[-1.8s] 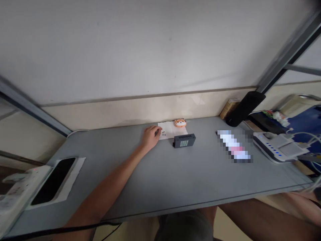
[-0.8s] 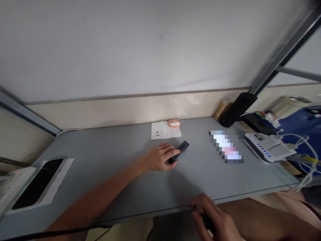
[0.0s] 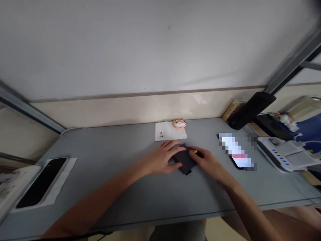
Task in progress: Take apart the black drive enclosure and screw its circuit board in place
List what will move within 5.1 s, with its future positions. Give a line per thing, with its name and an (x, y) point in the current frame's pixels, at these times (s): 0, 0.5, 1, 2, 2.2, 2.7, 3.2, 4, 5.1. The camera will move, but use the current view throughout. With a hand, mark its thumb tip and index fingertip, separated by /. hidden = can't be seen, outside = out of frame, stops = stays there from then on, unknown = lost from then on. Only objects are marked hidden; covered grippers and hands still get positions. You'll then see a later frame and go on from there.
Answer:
black enclosure base tray: (184, 161) (180, 163) (176, 158) (175, 153) stops
black enclosure cover: (185, 159) (182, 160) (181, 157) (206, 143) stops
black and yellow screwdriver: (199, 154) (196, 158) (199, 164) (225, 143) (222, 133) (187, 129) (195, 129) (193, 131) (190, 132)
left hand: (181, 165)/(186, 152) (178, 171)/(182, 156) (175, 166)/(179, 153) (169, 156)/(177, 144) (168, 149)/(174, 137) (166, 144)/(171, 145) (173, 155)/(179, 150) stops
right hand: (189, 151)/(183, 147) (188, 156)/(182, 150) (190, 159)/(190, 157) (213, 137)/(213, 139) (219, 120)/(216, 138) (185, 113)/(188, 130) (191, 117)/(194, 132) (189, 119)/(192, 135) (187, 121)/(190, 138)

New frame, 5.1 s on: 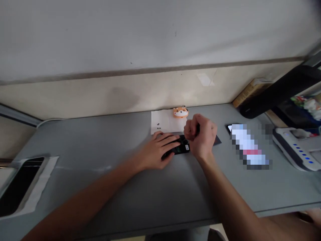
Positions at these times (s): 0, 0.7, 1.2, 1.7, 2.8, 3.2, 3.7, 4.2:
black and yellow screwdriver: (197, 129) (197, 128) (200, 128) (199, 127) (200, 128) (187, 132) (197, 132) (195, 132)
left hand: (172, 152)/(181, 146) (173, 151)/(181, 146) (172, 151)/(181, 142) (171, 150)/(181, 136) (171, 152)/(180, 137) (159, 157)/(173, 143) (171, 153)/(171, 151) (166, 140)/(168, 144)
right hand: (193, 113)/(197, 136) (196, 112)/(199, 132) (199, 112)/(201, 131) (198, 114)/(201, 131) (197, 112)/(200, 133) (184, 119)/(188, 137) (200, 113)/(202, 133) (193, 117)/(197, 134)

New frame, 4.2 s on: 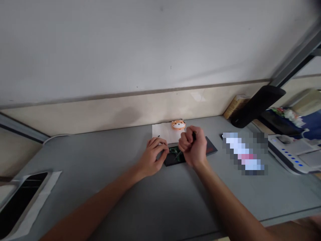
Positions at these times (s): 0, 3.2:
black enclosure base tray: (175, 156) (182, 168)
green circuit board: (177, 153) (187, 173)
black and yellow screwdriver: (191, 139) (274, 214)
left hand: (167, 150)/(169, 154) (189, 182)/(190, 155)
right hand: (188, 127)/(193, 141) (245, 196)/(257, 236)

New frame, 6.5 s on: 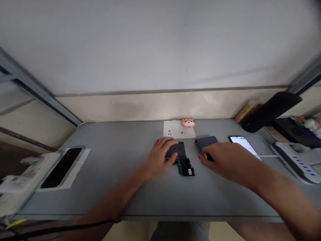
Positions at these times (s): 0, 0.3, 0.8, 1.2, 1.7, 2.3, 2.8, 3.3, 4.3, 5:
black enclosure cover: (207, 143) (204, 148) (193, 146) stops
black and yellow screwdriver: hidden (206, 145) (212, 148) (204, 139) (206, 135) (199, 138) (197, 139) (198, 138) (199, 137) (207, 169)
left hand: (175, 153)/(178, 145) (181, 171)/(183, 159) (168, 145)/(171, 144) (165, 143)/(169, 145) (164, 143)/(169, 145) (164, 143)/(169, 143) (184, 166)/(182, 165) (164, 142)/(168, 143) (163, 143)/(168, 140) (154, 136)/(159, 135)

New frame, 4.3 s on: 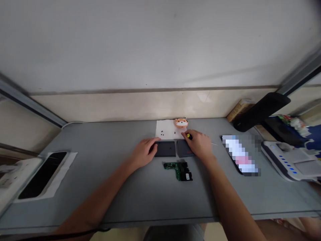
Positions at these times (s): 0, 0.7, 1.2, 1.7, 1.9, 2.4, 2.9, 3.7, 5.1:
green circuit board: (180, 170) (179, 169) (178, 164) (170, 147) (169, 148) (170, 149) stops
black and yellow screwdriver: (192, 137) (198, 171) (196, 172) (184, 148) (183, 149) (182, 150) (210, 133) (192, 133) (194, 132)
left hand: (155, 144)/(161, 141) (146, 137)/(151, 135) (148, 139)/(151, 139) (150, 145)/(153, 146) (151, 146)/(155, 146) (152, 147)/(156, 146) (172, 154)/(175, 144) (170, 154)/(173, 142) (170, 154)/(172, 143)
right hand: (183, 133)/(184, 136) (184, 169)/(183, 164) (183, 171)/(177, 158) (174, 151)/(171, 141) (173, 152)/(170, 141) (174, 154)/(169, 142) (230, 124)/(206, 127) (197, 122)/(189, 132) (202, 118)/(191, 132)

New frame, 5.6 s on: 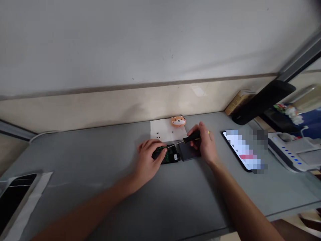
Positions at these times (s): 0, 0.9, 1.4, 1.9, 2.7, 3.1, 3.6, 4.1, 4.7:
black and yellow screwdriver: (192, 137) (192, 137) (193, 137) (193, 137) (193, 142) (191, 142) (189, 142) (178, 140) (186, 134)
left hand: (163, 147)/(165, 148) (162, 148)/(165, 149) (162, 147)/(164, 149) (163, 148)/(166, 151) (170, 160)/(172, 145) (169, 159)/(171, 144) (169, 160)/(171, 147) (171, 159)/(170, 155) (171, 159)/(170, 156)
right hand: (199, 119)/(188, 136) (202, 120)/(189, 135) (202, 119)/(190, 134) (198, 121)/(192, 132) (196, 130)/(193, 138) (189, 131)/(189, 139) (186, 134)/(187, 141) (168, 133)/(178, 141) (179, 124)/(178, 129)

